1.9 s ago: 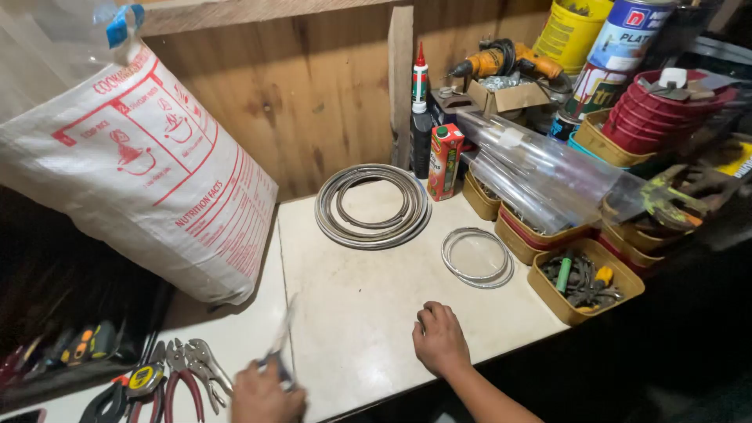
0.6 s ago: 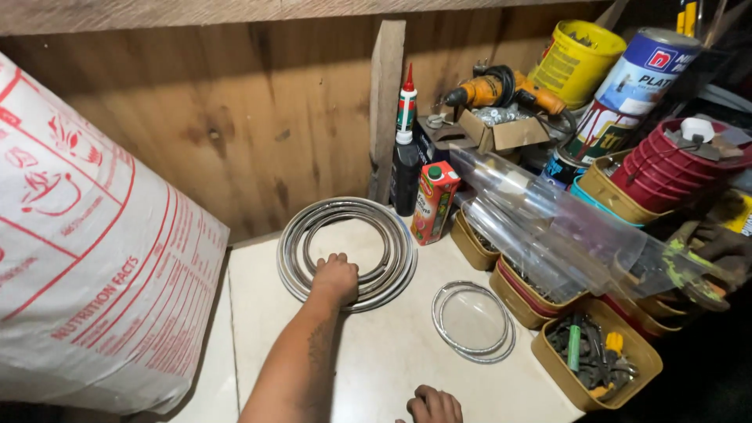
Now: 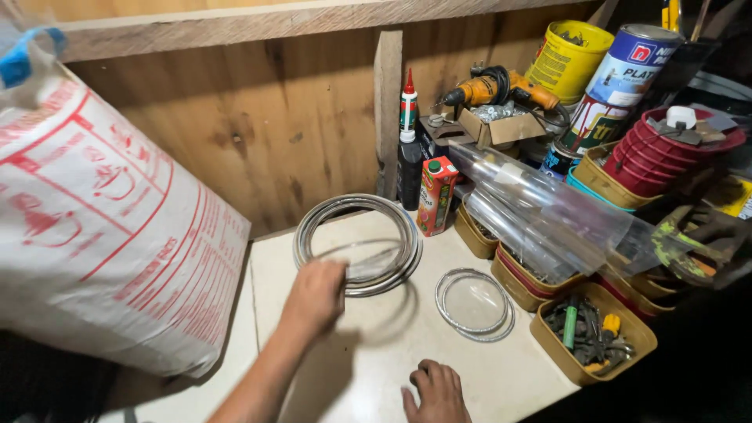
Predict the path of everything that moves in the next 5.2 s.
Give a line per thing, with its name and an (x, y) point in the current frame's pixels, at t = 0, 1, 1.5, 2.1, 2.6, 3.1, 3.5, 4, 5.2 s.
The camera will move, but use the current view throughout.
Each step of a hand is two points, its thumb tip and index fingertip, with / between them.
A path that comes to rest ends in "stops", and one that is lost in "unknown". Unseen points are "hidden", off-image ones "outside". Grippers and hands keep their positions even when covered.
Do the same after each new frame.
split metal ring: (358, 260) (371, 387) (398, 375) (411, 373) (416, 367) (416, 368) (419, 364) (410, 338) (358, 244)
split metal ring: (356, 254) (361, 373) (366, 368) (366, 368) (365, 368) (364, 368) (347, 363) (294, 385) (291, 383)
left hand: (336, 282)/(346, 274) (318, 414)/(315, 411) (319, 409)/(310, 399) (315, 414)/(309, 394) outside/(333, 388) outside/(333, 396) outside/(325, 409) (344, 417)/(323, 405) (332, 418)/(326, 414)
right hand: (404, 390)/(414, 378) (420, 378)/(425, 363) (448, 363)/(448, 349) (461, 359)/(460, 348) (468, 354)/(465, 353) (468, 355)/(468, 352) (471, 354)/(467, 353) (462, 328)/(454, 332) (386, 397)/(383, 395)

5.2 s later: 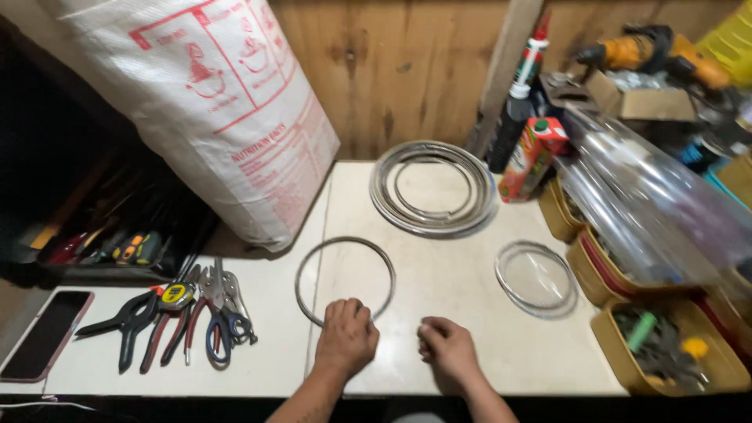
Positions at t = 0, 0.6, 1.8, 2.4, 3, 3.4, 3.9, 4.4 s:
split metal ring: (344, 283) (368, 307) (382, 331) (387, 335) (376, 349) (394, 344) (393, 344) (405, 328)
left hand: (371, 324)/(366, 319) (382, 359)/(378, 355) (401, 357)/(398, 359) (427, 353)/(425, 349) (418, 329)/(410, 323) (342, 369)/(333, 372) (356, 382)/(362, 387) (362, 362)/(361, 354)
right hand: (421, 328)/(419, 325) (406, 337)/(407, 344) (422, 352)/(421, 357) (416, 379)/(421, 347) (409, 387)/(412, 344) (441, 361)/(442, 341) (453, 352)/(449, 332) (451, 335)/(459, 327)

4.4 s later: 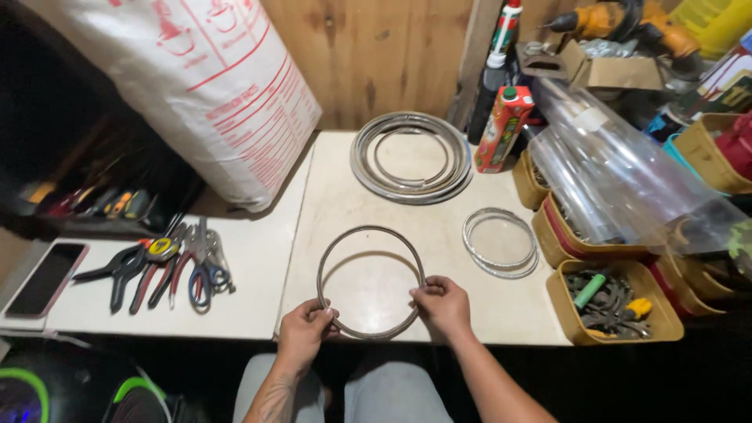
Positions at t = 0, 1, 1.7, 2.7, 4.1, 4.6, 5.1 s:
split metal ring: (371, 282) (390, 280) (396, 281) (395, 276) (329, 262) (320, 254) (378, 172)
thin brown wire ring: hidden hidden hidden hidden (427, 284) (434, 205) (433, 309)
left hand: (330, 310)/(331, 305) (342, 303)/(344, 297) (357, 317)/(350, 297) (362, 326)/(339, 280) (306, 294)/(292, 279) (294, 287)/(281, 276) (361, 198)/(345, 188)
right hand: (413, 290)/(422, 284) (440, 290)/(441, 288) (446, 279)/(446, 278) (446, 279)/(437, 283) (478, 269)/(468, 262) (477, 188)/(468, 184) (487, 315)/(472, 322)

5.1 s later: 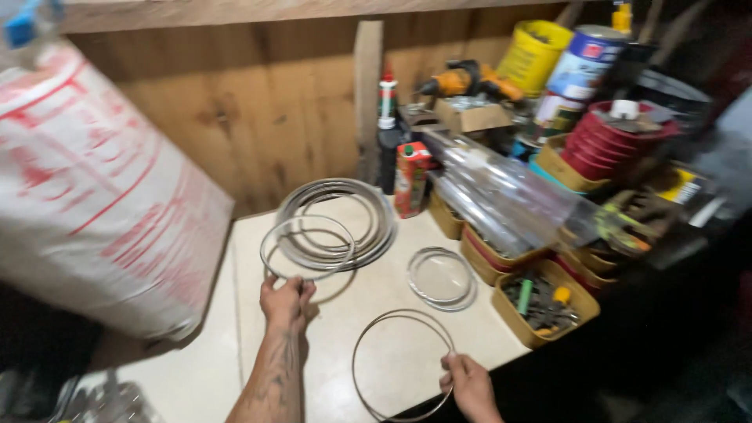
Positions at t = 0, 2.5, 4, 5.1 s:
split metal ring: (308, 248) (337, 225) stops
thin brown wire ring: (403, 365) hidden (354, 343) (352, 400)
clear plastic sheet: (484, 214) (436, 293) (367, 370) (340, 386)
right hand: (453, 352)/(442, 364) (411, 312)/(416, 310) (409, 341)/(393, 350) (388, 351)/(418, 314)

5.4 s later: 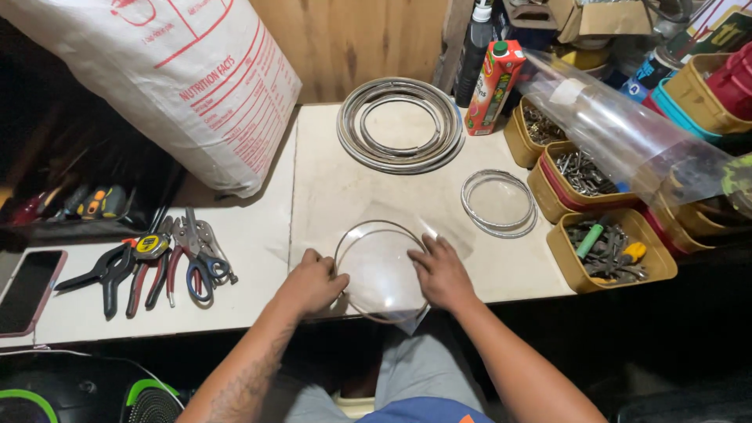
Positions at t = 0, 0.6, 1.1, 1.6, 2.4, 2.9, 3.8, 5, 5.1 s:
thin brown wire ring: (383, 271) (390, 260) (394, 259) (391, 257) (371, 253) (361, 243) (360, 246) (367, 249) (367, 249)
clear plastic sheet: (376, 263) (380, 253) (385, 261) (383, 262) (371, 250) (364, 243) (362, 244) (369, 246) (369, 246)
left hand: (345, 279)/(332, 276) (353, 280)/(338, 272) (363, 294)/(353, 274) (357, 293)/(342, 269) (334, 263)/(333, 268) (328, 268)/(321, 246) (320, 286)/(298, 228) (320, 284)/(318, 238) (319, 284)/(313, 235)
right hand: (414, 263)/(408, 254) (428, 242)/(425, 234) (426, 252)/(431, 233) (422, 260)/(430, 236) (394, 290)/(414, 254) (391, 274)/(408, 239) (391, 279)/(405, 236) (398, 282)/(404, 235) (397, 284)/(403, 236)

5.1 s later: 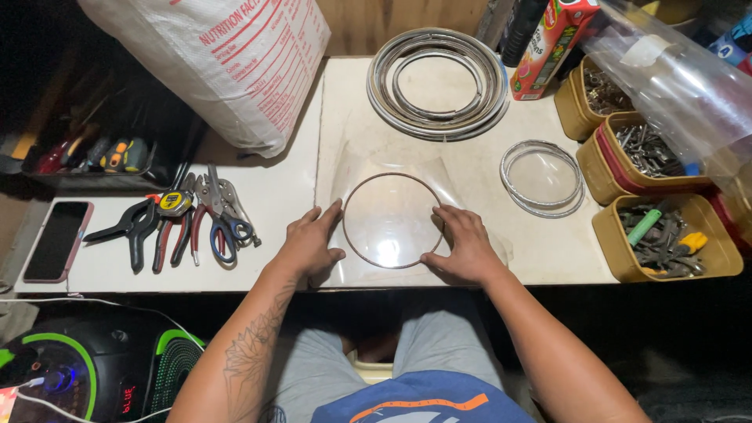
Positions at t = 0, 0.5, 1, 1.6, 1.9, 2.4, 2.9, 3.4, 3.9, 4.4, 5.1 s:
green marker: (644, 226) (644, 226) (644, 226) (644, 226) (644, 226) (664, 209) (411, 171) (425, 222) (429, 222) (421, 218) (308, 164)
left hand: (343, 254)/(338, 203) (343, 255)/(327, 195) (343, 253)/(336, 200) (426, 209)/(426, 187) (603, 237)/(607, 231) (663, 236)/(653, 240) (413, 173)/(409, 160) (429, 229)/(435, 211) (441, 226)/(436, 213) (440, 207)/(411, 217) (321, 164)/(317, 158)
right hand: (423, 259)/(434, 209) (418, 260)/(433, 209) (418, 260)/(435, 209) (419, 262)/(432, 210) (421, 256)/(425, 211) (421, 261)/(432, 211) (414, 247)/(426, 212) (440, 243)/(429, 217) (443, 243)/(430, 225) (430, 241)/(428, 227) (425, 245)/(427, 215)

